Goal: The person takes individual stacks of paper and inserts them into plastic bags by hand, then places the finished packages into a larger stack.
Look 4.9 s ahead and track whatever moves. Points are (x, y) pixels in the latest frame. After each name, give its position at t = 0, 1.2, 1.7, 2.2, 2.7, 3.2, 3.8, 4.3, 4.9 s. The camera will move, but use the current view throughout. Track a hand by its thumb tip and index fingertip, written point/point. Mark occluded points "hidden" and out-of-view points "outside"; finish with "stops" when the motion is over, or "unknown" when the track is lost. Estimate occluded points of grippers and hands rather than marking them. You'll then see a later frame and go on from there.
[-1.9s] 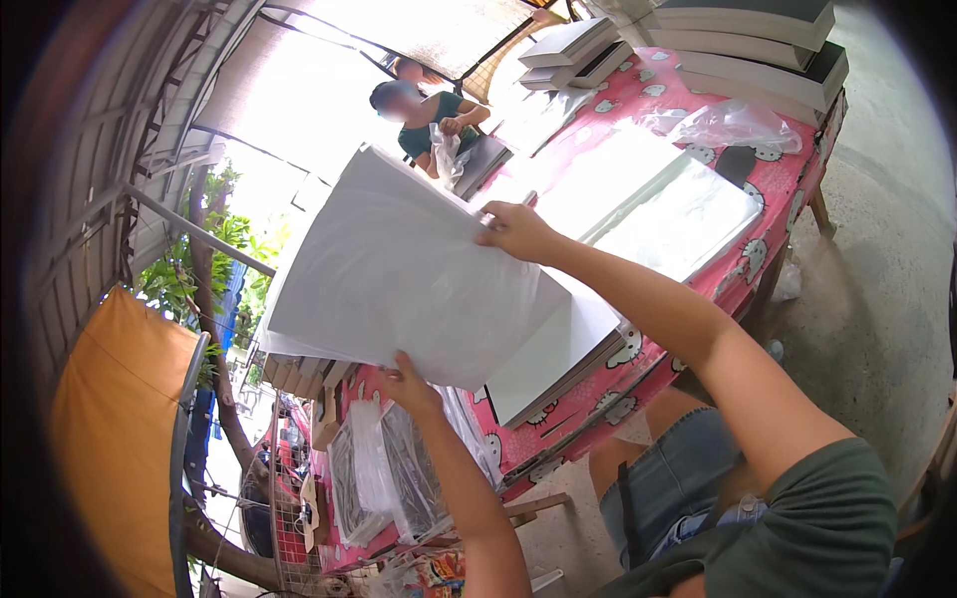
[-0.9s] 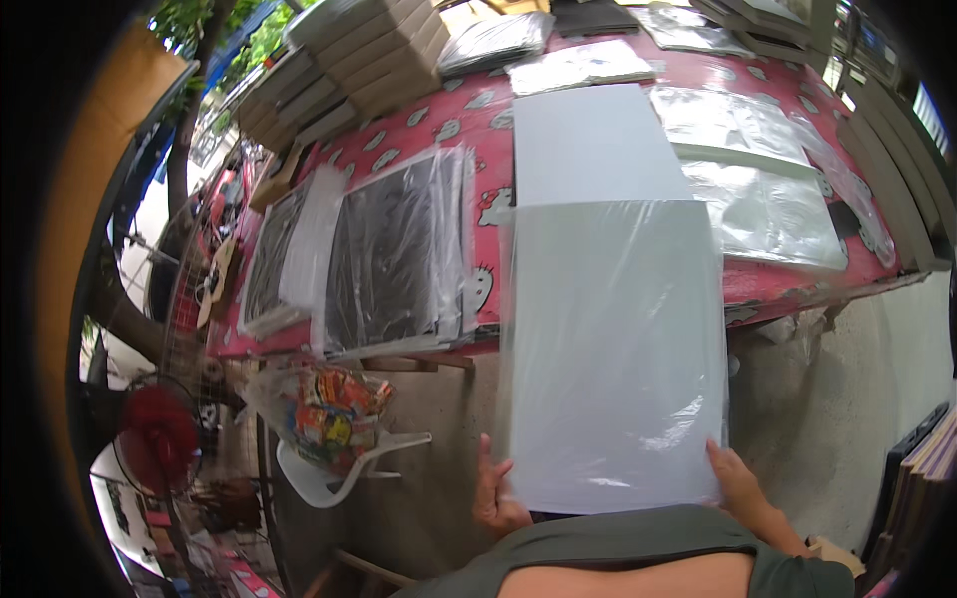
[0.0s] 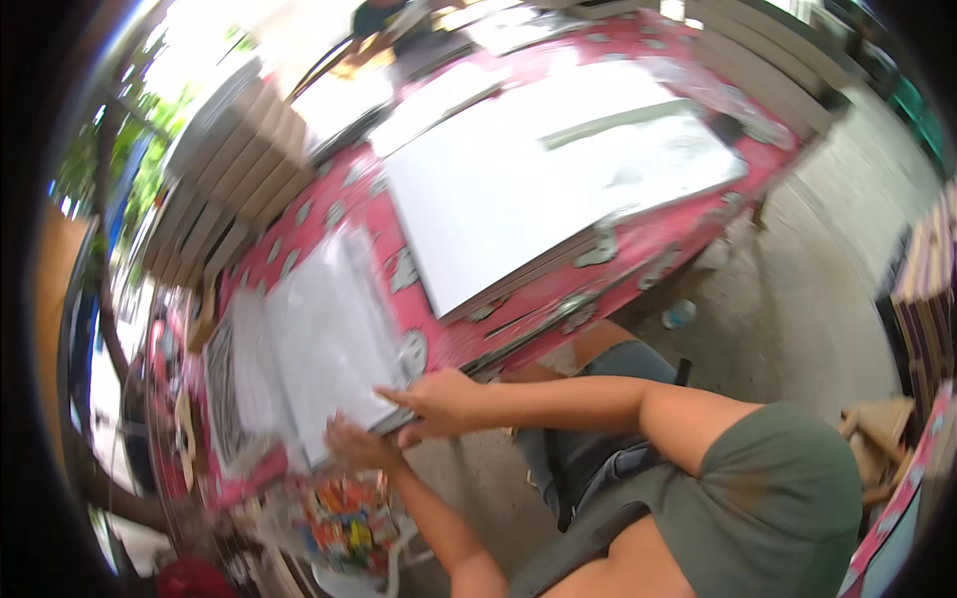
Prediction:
clear plastic bag: (725, 102) (577, 338) (601, 364) (585, 429) (497, 447) (530, 432) (518, 458) (546, 428) (512, 257)
left hand: (353, 417)/(343, 410) (576, 424)/(575, 412) (558, 427)/(539, 419) (526, 439)/(541, 442) (432, 500)/(454, 495) (481, 492)/(503, 484) (469, 472)/(492, 459) (516, 441)/(519, 434) (445, 295)/(441, 300)
right hand: (417, 431)/(397, 385) (624, 401)/(640, 378) (618, 385)/(613, 373) (666, 420)/(640, 423) (641, 405)/(626, 408) (650, 358)/(629, 365) (661, 376)/(653, 385) (681, 354)/(661, 354) (593, 198)/(602, 192)

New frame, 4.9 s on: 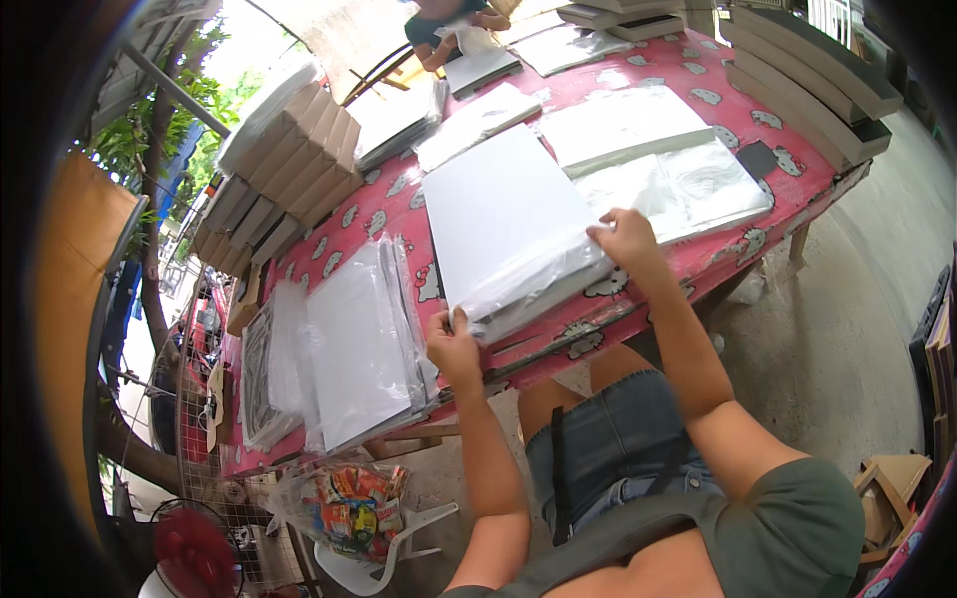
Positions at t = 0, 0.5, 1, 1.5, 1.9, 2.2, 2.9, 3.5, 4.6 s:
black-and-white paper board: (505, 221) (541, 293) (433, 152) (461, 177) (547, 386) (546, 382) (341, 365) (365, 345) (365, 345)
clear plastic bag: (535, 284) (568, 396) (369, 110) (432, 130) (543, 358) (549, 376) (342, 358) (363, 354) (365, 342)
left hand: (457, 318)/(453, 321) (460, 421)/(464, 413) (247, 240)/(251, 217) (395, 241)/(383, 239) (499, 457)/(475, 446) (503, 515)/(490, 498) (306, 448)/(295, 439) (349, 429)/(349, 426) (532, 384)/(519, 363)
right hand: (596, 234)/(608, 228) (666, 343)/(663, 309) (529, 22)/(542, 35) (555, 144)/(564, 111) (652, 404)/(656, 367) (699, 443)/(691, 422) (426, 402)/(416, 390) (502, 344)/(490, 340) (600, 355)/(603, 338)

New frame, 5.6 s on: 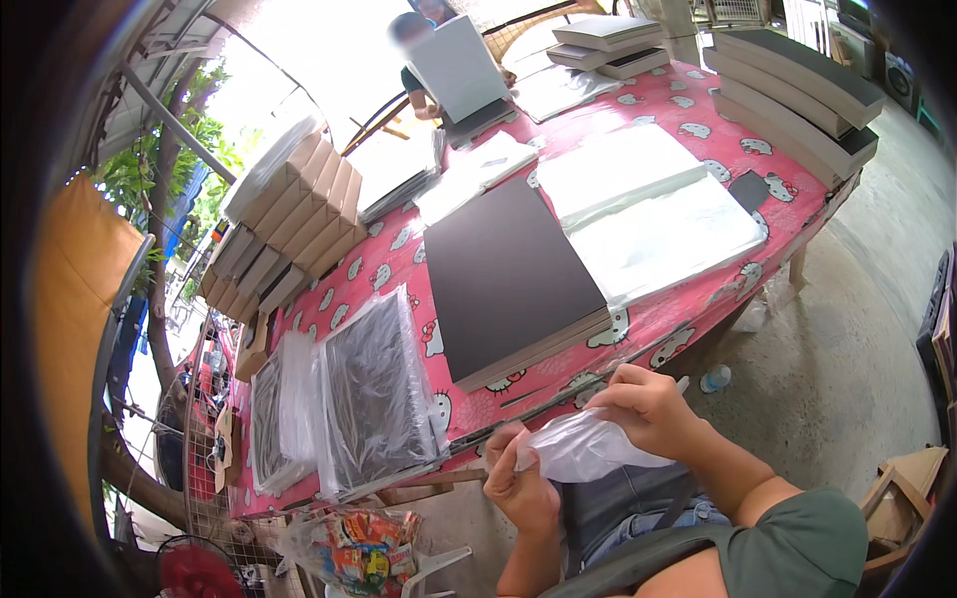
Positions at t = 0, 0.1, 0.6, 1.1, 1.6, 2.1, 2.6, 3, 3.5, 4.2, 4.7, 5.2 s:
black-and-white paper board: (508, 278) (508, 278) (508, 278) (508, 278) (508, 278) (508, 278) (508, 278) (500, 264) (546, 350) (419, 188) (507, 337) (558, 426)
clear plastic bag: (591, 444) (595, 443) (607, 439) (607, 482) (589, 485) (577, 462) (591, 405) (517, 350) (581, 458) (397, 177) (463, 280) (545, 412)
left hand: (525, 446)/(521, 435) (524, 445)/(524, 435) (495, 441)/(501, 441) (499, 483)/(513, 469) (457, 493)/(480, 464) (460, 501)/(490, 483) (518, 468)/(525, 459) (447, 374)/(445, 376) (500, 494)/(498, 496) (380, 279)/(384, 285) (416, 368)/(410, 352) (529, 560)/(504, 537)
right hand: (593, 417)/(600, 404) (594, 416)/(598, 403) (583, 417)/(585, 408) (654, 452)/(640, 455) (650, 436)/(630, 445) (638, 432)/(627, 434) (664, 397)/(653, 392) (607, 294)/(609, 282) (680, 394)/(680, 386) (522, 188)/(526, 185) (586, 280)/(593, 245) (701, 503)/(696, 467)

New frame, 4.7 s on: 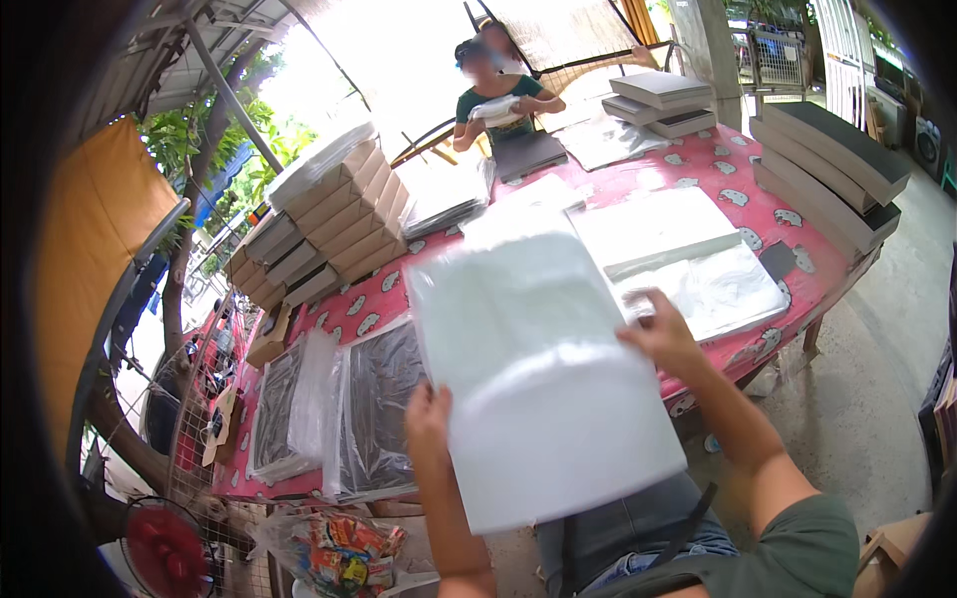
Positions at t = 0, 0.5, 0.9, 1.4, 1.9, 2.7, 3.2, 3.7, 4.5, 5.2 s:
black-and-white paper board: (541, 374) (579, 462) (578, 461) (509, 433) (381, 401) (385, 410) stops
clear plastic bag: (520, 314) (575, 447) (578, 454) (509, 430) (381, 398) (385, 407) stops
clear plastic bag: hidden hidden hidden hidden hidden (694, 231) (628, 494) (614, 466) (602, 448) (597, 475)
left hand: (448, 390)/(442, 375) (524, 588)/(503, 564) (511, 586)/(485, 568) (441, 556)/(427, 543) (367, 469)/(353, 462) (468, 450)/(426, 446) (583, 479)/(585, 461) (605, 478)/(603, 454) (517, 463)/(529, 445) (543, 473)/(544, 470)
right hand: (621, 330)/(631, 298) (701, 544)/(699, 511) (712, 534)/(699, 520) (625, 526)/(610, 509) (430, 476)/(431, 461) (718, 248)/(715, 249) (618, 462)/(628, 453) (632, 465)/(632, 444) (689, 369)/(682, 364) (694, 347)/(689, 338)

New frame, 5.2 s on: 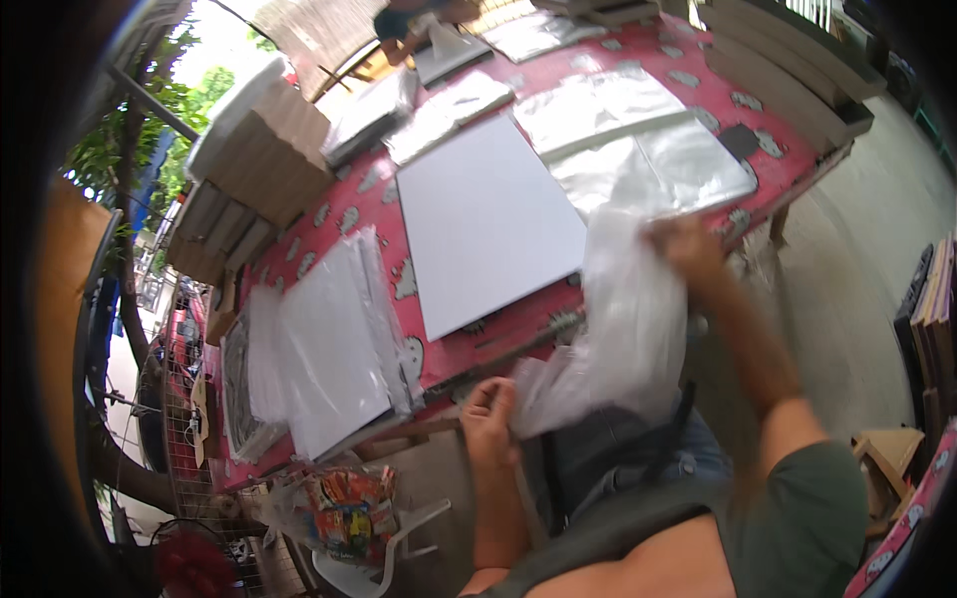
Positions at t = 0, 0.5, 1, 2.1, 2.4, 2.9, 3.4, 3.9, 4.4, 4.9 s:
black-and-white paper board: (486, 224) (486, 224) (486, 224) (486, 224) (486, 224) (486, 224) (486, 224) (516, 269) (377, 157) (416, 191)
clear plastic bag: (568, 381) (589, 349) (577, 377) (533, 431) (581, 428) (538, 429) (533, 377) (551, 372) (334, 147) (375, 132)
clear plastic bag: (636, 292) (665, 121) (648, 142) stops
left hand: (507, 385)/(508, 381) (510, 378)/(496, 363) (504, 382)/(494, 368) (444, 429)/(458, 407) (490, 478)/(507, 463) (459, 455)/(480, 449) (427, 396)/(439, 383) (454, 402)/(449, 408) (243, 266)/(244, 250) (353, 249)/(325, 237)
right hand: (664, 227)/(656, 217) (704, 162)/(706, 148) (532, 359)/(529, 349) (656, 388)/(640, 401) (636, 398)/(624, 398) (635, 375)/(625, 377) (637, 336)/(632, 327) (639, 312)/(642, 303) (506, 31)/(508, 30) (469, 132)/(478, 99)

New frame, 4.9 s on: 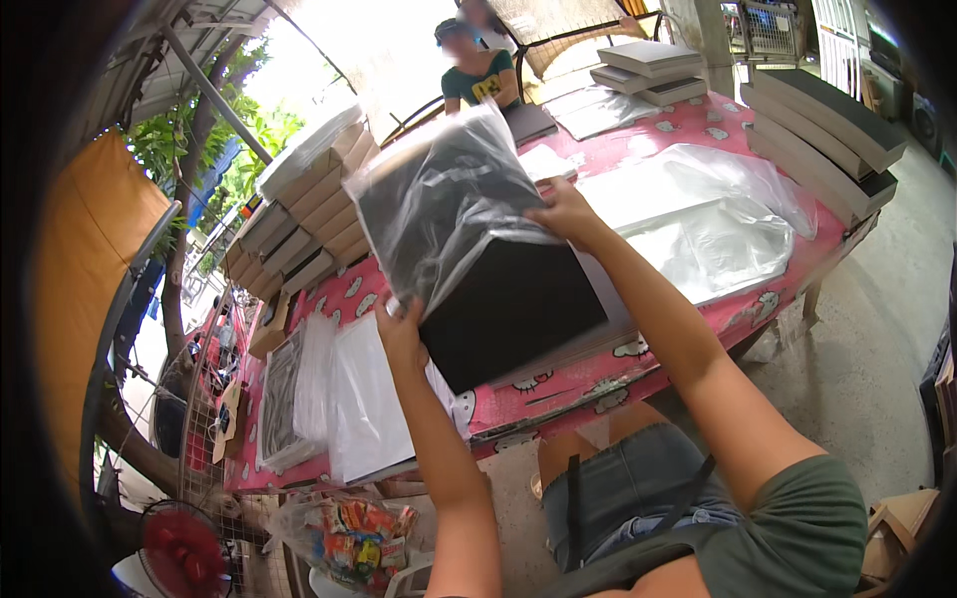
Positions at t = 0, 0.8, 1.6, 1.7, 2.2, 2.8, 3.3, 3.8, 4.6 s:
black-and-white paper board: (478, 262) (589, 425) (384, 391) stops
clear plastic bag: (446, 202) (589, 411) (394, 380) (385, 382) stops
clear plastic bag: hidden hidden hidden hidden (691, 184) (624, 435) (623, 440) (641, 432) (635, 427)
left hand: (421, 305)/(394, 290) (524, 542)/(510, 527) (324, 468)/(315, 469) (326, 462)/(316, 468) (549, 367)/(521, 333) (574, 430)/(570, 417) (547, 437)/(541, 425) (576, 441)/(570, 423) (539, 433)/(532, 430)
right hand: (532, 216)/(541, 186) (701, 506)/(700, 481) (672, 344)/(659, 332) (768, 219)/(772, 213) (677, 246)/(675, 240) (645, 404)/(641, 395) (651, 387)/(654, 377) (653, 382)/(664, 382) (644, 390)/(650, 384)

